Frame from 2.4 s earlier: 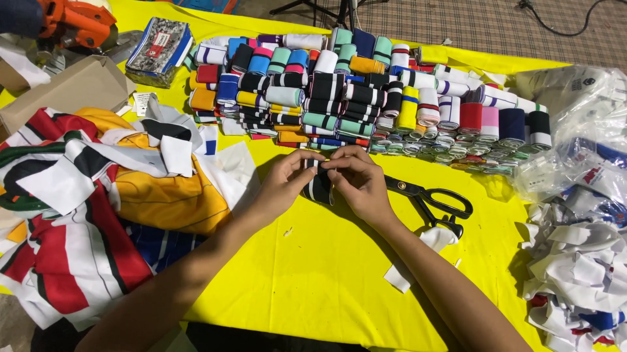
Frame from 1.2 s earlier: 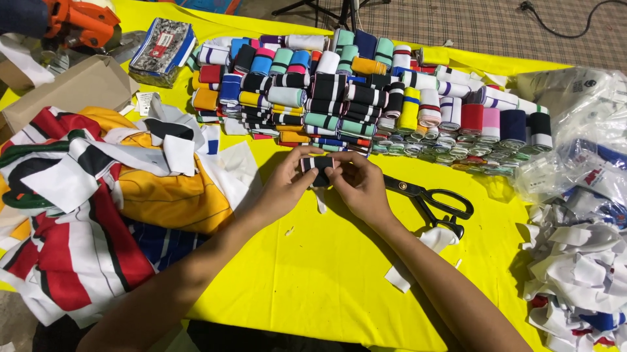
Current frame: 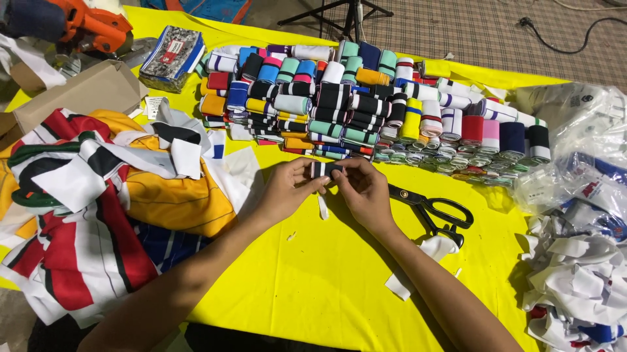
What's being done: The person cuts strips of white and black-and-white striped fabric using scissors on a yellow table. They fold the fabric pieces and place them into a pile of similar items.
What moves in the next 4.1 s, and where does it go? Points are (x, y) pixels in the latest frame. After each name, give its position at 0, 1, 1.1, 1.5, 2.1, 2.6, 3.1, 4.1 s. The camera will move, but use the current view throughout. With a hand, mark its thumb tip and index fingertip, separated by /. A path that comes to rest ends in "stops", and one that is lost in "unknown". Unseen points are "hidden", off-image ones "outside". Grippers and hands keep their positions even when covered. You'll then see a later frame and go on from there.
rolled black fabric strip with white stripes: (323, 170) (301, 138) (271, 124) (297, 200) (389, 186) (360, 147) (372, 81) (327, 102)
left hand: (326, 179)/(326, 168) (289, 139)/(281, 125) (260, 126)/(251, 109) (287, 205)/(283, 201) (376, 189)/(382, 175) (348, 156)/(343, 145) (364, 80)/(365, 78) (314, 104)/(319, 99)
right hand: (335, 178)/(335, 165) (307, 151)/(313, 132) (280, 135)/(284, 115) (305, 211)/(294, 191) (393, 207)/(397, 194) (371, 158)/(374, 143) (384, 81)/(387, 74) (339, 109)/(339, 99)

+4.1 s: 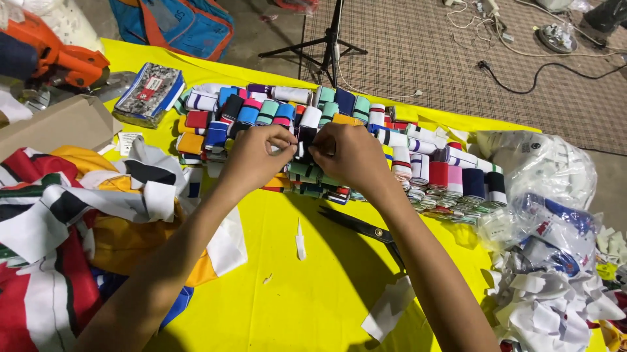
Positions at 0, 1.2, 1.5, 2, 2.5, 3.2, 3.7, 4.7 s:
rolled black fabric strip with white stripes: (305, 146) (305, 154) (309, 131) (309, 139) stops
golden yellow fabric with white border: (132, 242) (132, 242) (132, 242) (132, 242) (132, 242) (133, 249) (184, 256) (210, 257)
left hand: (292, 149)/(297, 143) (299, 161)/(303, 150) (297, 135)/(303, 122) (300, 142)/(304, 135) (255, 220)/(231, 189) (235, 227)/(211, 228) (305, 254)/(297, 268) (296, 282)/(306, 264)
right hand: (316, 154)/(316, 144) (316, 163)/(318, 156) (319, 133)/(318, 123) (320, 143)/(316, 130) (339, 255)/(343, 240) (335, 267)/(337, 252) (321, 299)/(320, 261) (314, 297)/(320, 291)

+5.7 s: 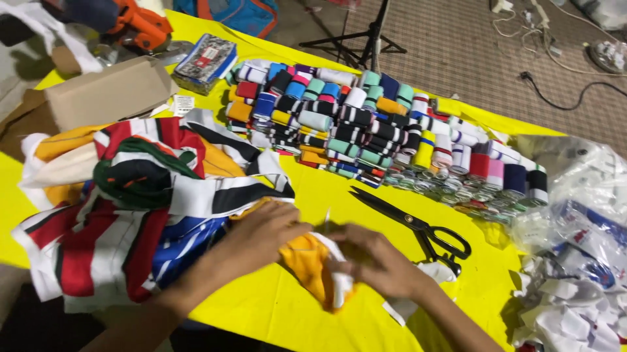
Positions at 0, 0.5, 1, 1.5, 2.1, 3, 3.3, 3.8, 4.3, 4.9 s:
golden yellow fabric with white border: (299, 254) (195, 240) (184, 223) (153, 155) stops
long black and white fabric strip: (230, 147) (210, 154) (219, 146) (280, 174) (297, 172) (312, 181) (311, 179) (313, 185) stops
red, white and black striped fabric: (98, 244) (66, 248) (50, 244) (57, 250) (89, 233) stops
dark green fabric with white stripes: (137, 174) (73, 164) (64, 151) (48, 120) (90, 136) stops
left hand: (276, 243)/(304, 233) (142, 225)/(181, 210) (129, 205)/(156, 191) (134, 163)/(110, 128) (372, 253)/(368, 234) (346, 223)/(365, 215) (328, 208)/(347, 199) (290, 187)/(319, 188) (362, 260)/(379, 218) (363, 266)/(374, 265)
right hand: (338, 263)/(321, 237) (206, 176)/(203, 165) (266, 130)/(258, 142) (377, 236)/(370, 239) (396, 235)/(380, 244) (364, 246)/(382, 239) (364, 244)/(376, 220) (371, 251)/(366, 212) (360, 267)/(357, 227) (364, 251)/(372, 220)

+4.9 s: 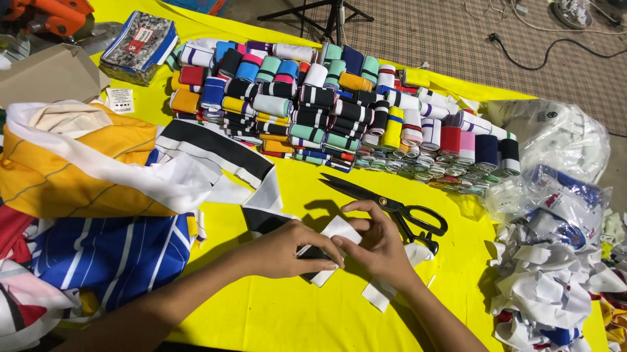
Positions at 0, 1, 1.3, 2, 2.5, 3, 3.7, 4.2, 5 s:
black tailor scissors: (390, 205) (388, 208) (378, 213) (372, 227) (360, 245) stops
long black and white fabric strip: (265, 191) (266, 192) (280, 191) (241, 165) stops
white fabric scrap strip: (404, 266) (404, 266) (417, 284) (428, 280) (413, 290) (413, 289) (409, 287) stops
left hand: (334, 264)/(345, 261) (339, 226)/(351, 196) (343, 226)/(356, 205) (302, 203)/(299, 156) (302, 219)/(312, 176) (305, 227)/(317, 188) stops
right hand: (335, 246)/(340, 212) (413, 249)/(417, 226) (404, 254)/(403, 240) (396, 276)/(412, 265) (383, 289)/(399, 281) (382, 288)/(399, 283) (381, 285)/(400, 283) (381, 282)/(398, 282) (380, 282)/(406, 278)

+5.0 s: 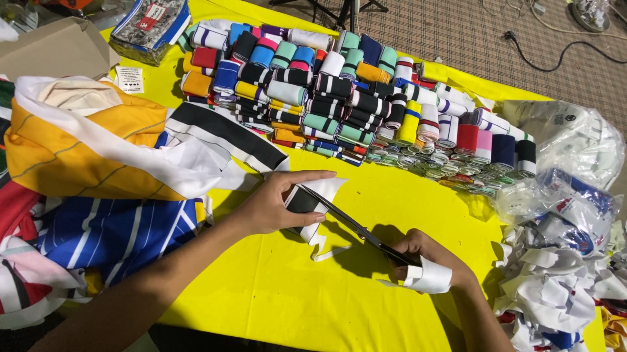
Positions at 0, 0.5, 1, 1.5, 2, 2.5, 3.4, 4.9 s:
black tailor scissors: (367, 236) (367, 235) (366, 234) (364, 234) (362, 234) (360, 235) (360, 236) (374, 214)
long black and white fabric strip: (257, 151) (258, 150) (258, 150) (257, 149) (257, 149) (257, 150) (257, 150) (235, 141)
white fabric scrap strip: (428, 277) (428, 277) (426, 276) (424, 277) (422, 279) (418, 278) (417, 279) (407, 265)
left hand: (322, 217)/(333, 176) (325, 222)/(337, 181) (327, 221)/(338, 179) (327, 223)/(339, 180) (329, 226)/(341, 182) (330, 228)/(343, 184) (330, 232)/(346, 189) (278, 162)/(287, 155)
right hand: (389, 273)/(414, 271) (387, 274)/(411, 272) (388, 273)/(408, 272) (385, 273)/(409, 270) (384, 273)/(401, 276) (379, 273)/(401, 274) (378, 273)/(401, 270) (383, 253)/(398, 236)

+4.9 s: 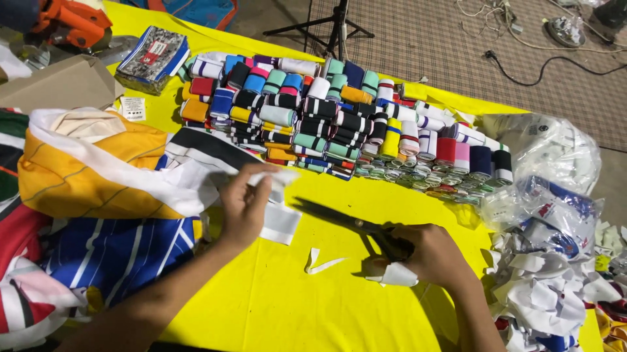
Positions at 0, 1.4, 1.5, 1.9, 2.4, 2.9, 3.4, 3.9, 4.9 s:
long black and white fabric strip: (230, 161) (253, 174) (253, 174) (253, 174) (253, 174) (253, 174) (253, 174) (253, 174) (246, 174)
small white fabric offcut: (277, 179) (332, 236) (340, 238) (387, 236) (480, 264) (562, 284) (546, 286) (559, 295) hidden
left hand: (269, 179)/(277, 172) (327, 238)/(334, 230) (329, 239)/(330, 233) (391, 247)/(398, 217) (481, 263)/(462, 274) (535, 295)/(548, 265) (505, 292)/(535, 289) (469, 308)/(486, 298) (320, 206)/(319, 207)
right hand: (375, 263)/(389, 246) (342, 240)/(333, 230) (341, 240)/(338, 231) (405, 251)/(396, 250) (494, 270)/(493, 262) (567, 301)/(596, 297) (519, 297)/(557, 289) (544, 282)/(558, 273) (340, 220)/(338, 213)

